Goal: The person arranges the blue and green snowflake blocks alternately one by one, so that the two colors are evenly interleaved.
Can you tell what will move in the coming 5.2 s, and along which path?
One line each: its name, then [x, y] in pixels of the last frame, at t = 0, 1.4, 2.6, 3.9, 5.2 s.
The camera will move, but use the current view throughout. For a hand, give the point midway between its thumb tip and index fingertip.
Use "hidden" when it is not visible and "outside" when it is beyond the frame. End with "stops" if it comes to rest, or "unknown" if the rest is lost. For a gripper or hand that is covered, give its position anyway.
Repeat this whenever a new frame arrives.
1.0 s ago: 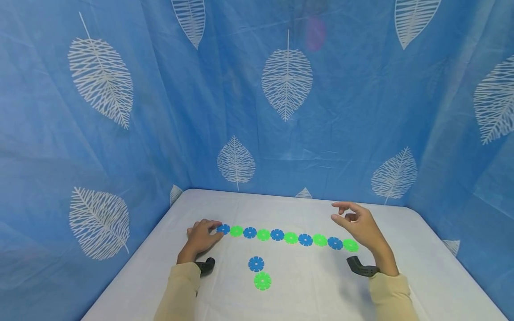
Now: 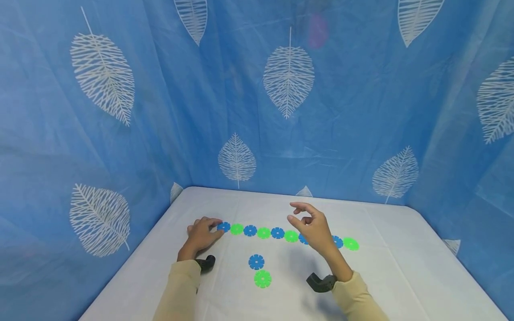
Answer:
blue snowflake block: [256, 261] [256, 261] [256, 262] [257, 262] [260, 250]
right hand: [292, 212] [254, 244] [252, 263] [255, 265] [258, 253]

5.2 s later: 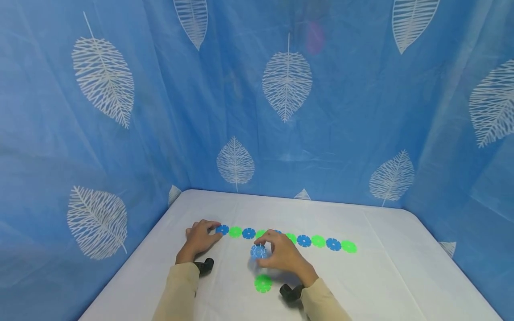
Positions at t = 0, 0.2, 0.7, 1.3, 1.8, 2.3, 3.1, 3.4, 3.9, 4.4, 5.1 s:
blue snowflake block: [259, 252] [261, 247] [283, 244] [316, 234] [345, 232] [357, 234] [361, 243] [365, 244] stops
right hand: [257, 256] [259, 251] [281, 246] [316, 237] [344, 233] [357, 235] [359, 244] [364, 244] stops

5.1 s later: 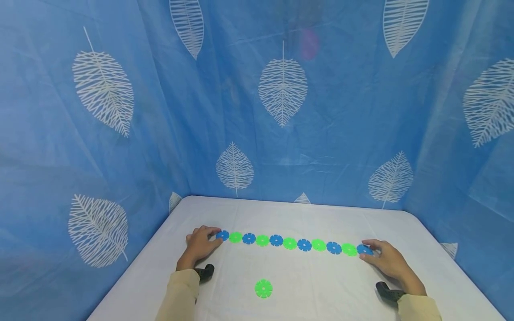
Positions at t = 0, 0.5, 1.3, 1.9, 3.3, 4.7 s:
right hand: [364, 250] [360, 244] [337, 229] [301, 235] [268, 269] [264, 290]

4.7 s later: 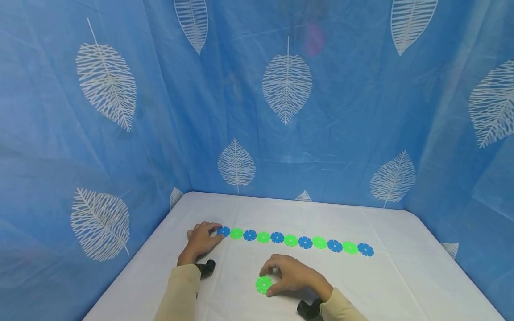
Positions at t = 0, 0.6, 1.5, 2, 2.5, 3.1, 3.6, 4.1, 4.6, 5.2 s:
green snowflake block: [264, 285] [264, 285] [266, 285] [266, 286] [267, 280] [282, 258] [319, 242] [353, 229] [368, 230] [387, 235]
right hand: [265, 287] [266, 289] [266, 289] [265, 290] [268, 283] [284, 261] [320, 245] [355, 233] [372, 232] [391, 236]

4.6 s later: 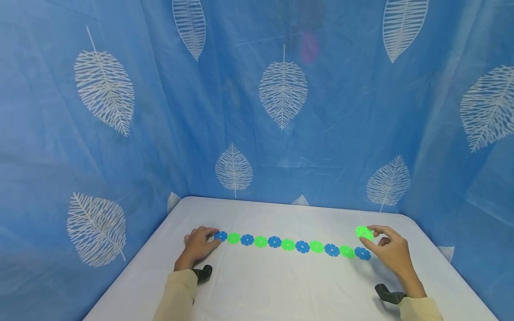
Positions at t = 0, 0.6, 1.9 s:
green snowflake block: [365, 233] [383, 238] [380, 255]
right hand: [368, 235] [387, 239] [382, 255]

